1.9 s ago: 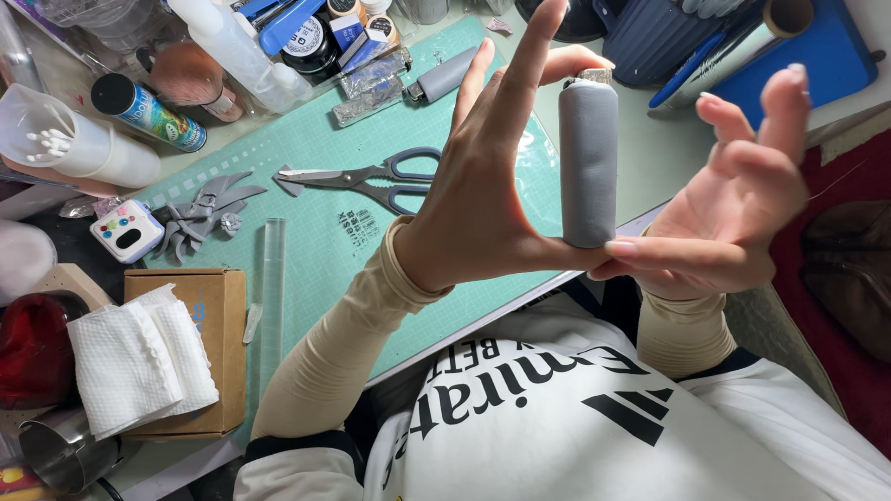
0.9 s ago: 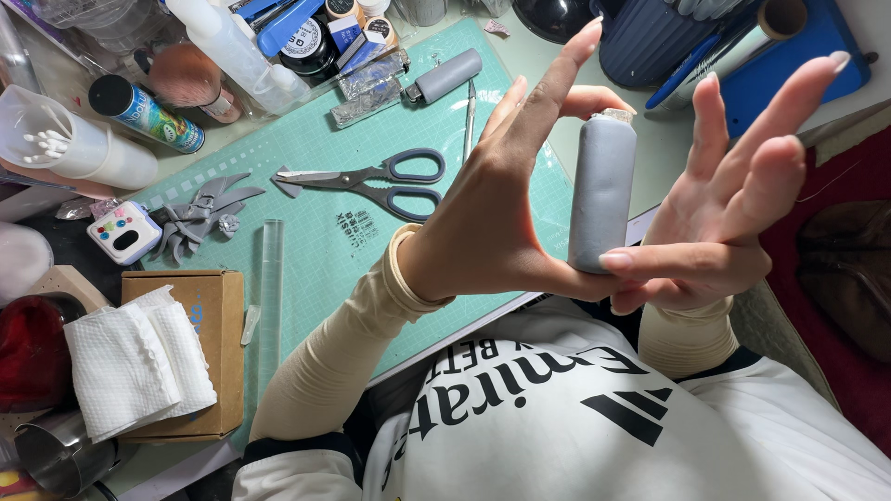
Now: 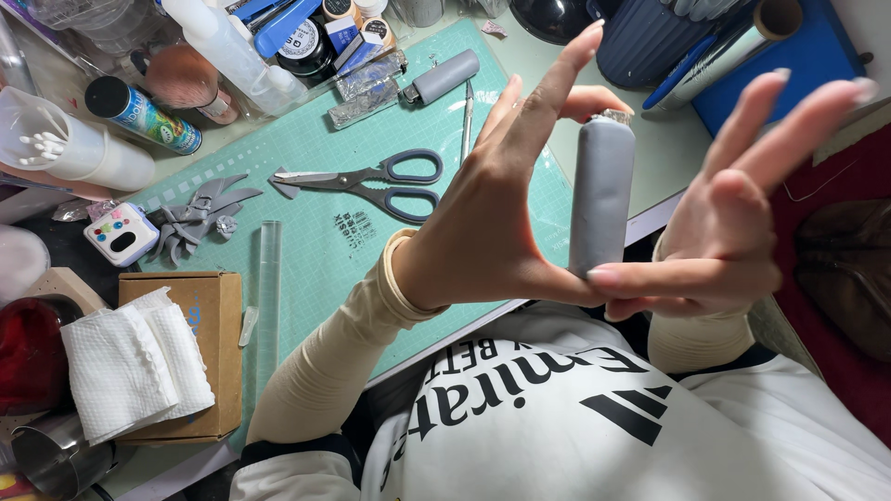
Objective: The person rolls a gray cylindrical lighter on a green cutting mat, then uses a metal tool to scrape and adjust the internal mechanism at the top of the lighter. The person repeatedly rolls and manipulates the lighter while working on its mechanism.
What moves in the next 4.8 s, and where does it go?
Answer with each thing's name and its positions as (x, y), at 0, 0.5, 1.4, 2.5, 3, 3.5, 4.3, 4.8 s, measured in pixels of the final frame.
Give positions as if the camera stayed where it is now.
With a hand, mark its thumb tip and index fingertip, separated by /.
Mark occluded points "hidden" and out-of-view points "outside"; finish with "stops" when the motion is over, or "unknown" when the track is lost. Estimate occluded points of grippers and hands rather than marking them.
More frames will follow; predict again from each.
gray clay-covered lighter: (601, 196) (611, 194) (602, 142) (590, 180) (564, 152) (601, 190) (593, 176) hidden
left hand: (629, 298)/(575, 48) (633, 277)/(637, 105) (599, 229)/(560, 77) (563, 199)/(558, 116) (560, 202)/(562, 120) (566, 199)/(567, 121) (540, 175)/(540, 145) (534, 174)/(539, 141)
right hand: (617, 318)/(601, 283) (632, 216)/(585, 185) (600, 172)/(594, 121) (582, 224)/(569, 118) (551, 175)/(532, 58) (604, 204)/(581, 169) (604, 191)/(582, 160) (541, 159)/(525, 50)

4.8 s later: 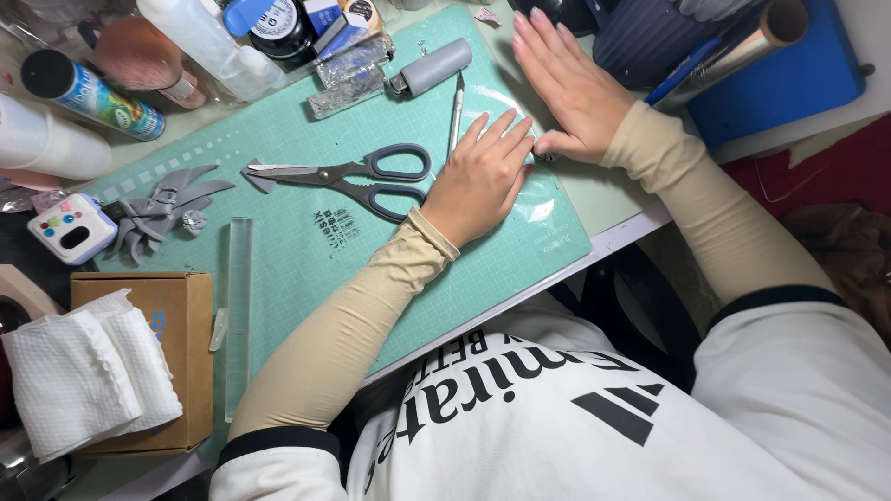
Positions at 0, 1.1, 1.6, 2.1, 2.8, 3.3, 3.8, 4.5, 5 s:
gray clay-covered lighter: hidden (577, 165) (583, 192) (570, 152) (568, 150) (647, 172) (639, 148) (635, 158) (635, 155)
left hand: (524, 173)/(530, 138) (519, 165)/(525, 132) (503, 168)/(521, 131) (504, 164)/(522, 128) stops
right hand: (533, 158)/(520, 41) (567, 204)/(553, 92) (594, 259)/(579, 142) (553, 188)/(549, 71) (550, 184)/(542, 62) (648, 173)/(672, 106) (658, 157)/(666, 112) (650, 101)/(619, 53) (645, 91)/(617, 51)

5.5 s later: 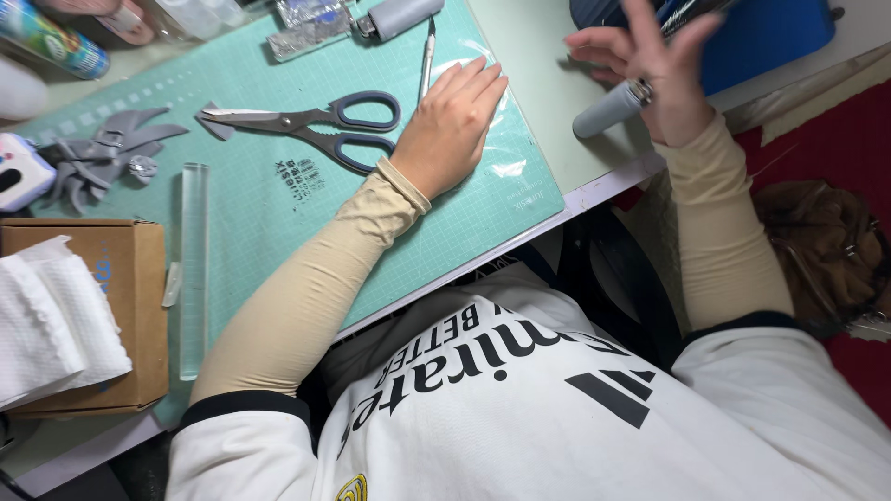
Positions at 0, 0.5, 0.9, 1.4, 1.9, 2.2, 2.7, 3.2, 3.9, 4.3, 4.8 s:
gray clay-covered lighter: (611, 109) (607, 101) (677, 102) (565, 128) (462, 136) (445, 172) (450, 187) (472, 161) (463, 172) (456, 177) (465, 200)
left hand: (483, 115)/(502, 75) (491, 116)/(501, 80) (492, 116)/(502, 80) (554, 232)/(555, 12) (512, 203)/(386, 70) (497, 224)/(348, 122) (496, 231)/(331, 146) (513, 241)/(326, 102) (501, 245)/(342, 84) (495, 240)/(340, 118) (500, 241)/(331, 167)
right hand: (711, 47)/outside (582, 123)/(596, 84) (650, 114)/(662, 81) (581, 154)/(528, 62) (484, 194)/(482, 26) (474, 227)/(461, 77) (488, 235)/(452, 85) (488, 234)/(439, 83) (491, 218)/(454, 85) (470, 245)/(447, 72) (496, 243)/(420, 108)

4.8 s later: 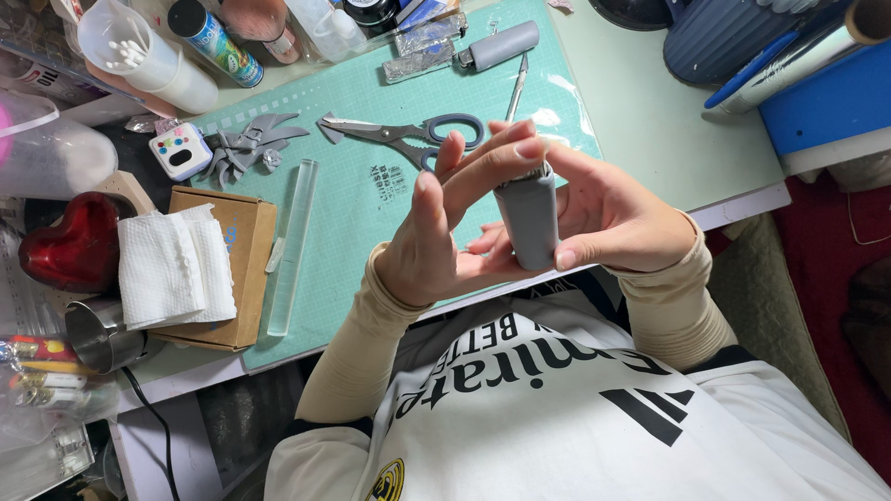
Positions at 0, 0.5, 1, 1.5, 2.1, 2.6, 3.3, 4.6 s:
gray clay-covered lighter: (529, 217) (540, 226) (540, 229) (542, 234) (537, 207) (636, 158) hidden (623, 163)
left hand: (557, 260)/(428, 174) (568, 269)/(478, 191) (561, 260)/(489, 209) (535, 257)/(505, 210) (567, 256)/(472, 140) (552, 245)/(489, 121) (515, 233)/(517, 198) (592, 300)/(591, 196)
right hand: (552, 260)/(502, 133) (557, 274)/(500, 134) (547, 276)/(545, 105) (558, 287)/(537, 115) (572, 270)/(528, 122) (646, 172)/(625, 133) (583, 143)/(594, 46) (606, 225)/(604, 108)

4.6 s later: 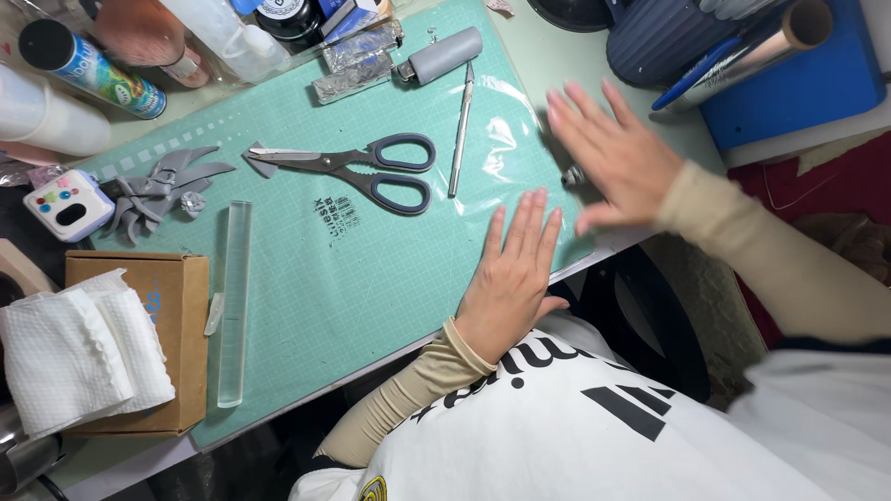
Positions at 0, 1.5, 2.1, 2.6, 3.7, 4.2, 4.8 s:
gray clay-covered lighter: (582, 174) (583, 195) (588, 201) (617, 170) hidden (570, 166) (595, 147)
left hand: (562, 308)/(551, 207) (576, 268)/(528, 168) (573, 272)/(527, 170) stops
right hand: (570, 236)/(555, 115) (570, 248)/(560, 136) (584, 270)/(569, 153) (743, 164)/(652, 35) (513, 168)/(515, 59) (544, 212)/(541, 94) (627, 179)/(630, 99)

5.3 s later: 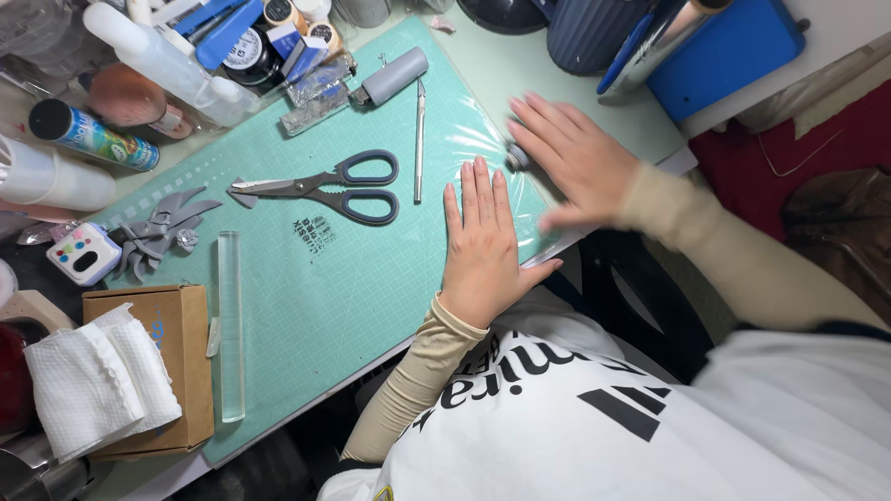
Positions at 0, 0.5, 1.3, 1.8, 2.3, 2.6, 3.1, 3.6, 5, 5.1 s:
gray clay-covered lighter: (526, 156) (538, 159) (520, 145) (580, 216) (597, 138) (588, 146) (588, 146) (588, 146) (451, 198) (448, 201)
left hand: (555, 264)/(492, 172) (558, 263)/(493, 171) (558, 263)/(493, 172) (558, 263)/(493, 171) (558, 263)/(494, 173) (559, 263)/(494, 173) (559, 262)/(494, 174) (557, 263)/(493, 174) (426, 280)/(365, 237) (423, 275)/(367, 238)
right hand: (535, 232)/(517, 122) (508, 174)/(497, 65) (491, 155)/(460, 55) (590, 221)/(564, 193) (641, 127)/(616, 104) (602, 113)/(592, 62) (606, 112)/(591, 62) (596, 181)/(601, 77) (464, 212)/(451, 170) (465, 217)/(449, 171)

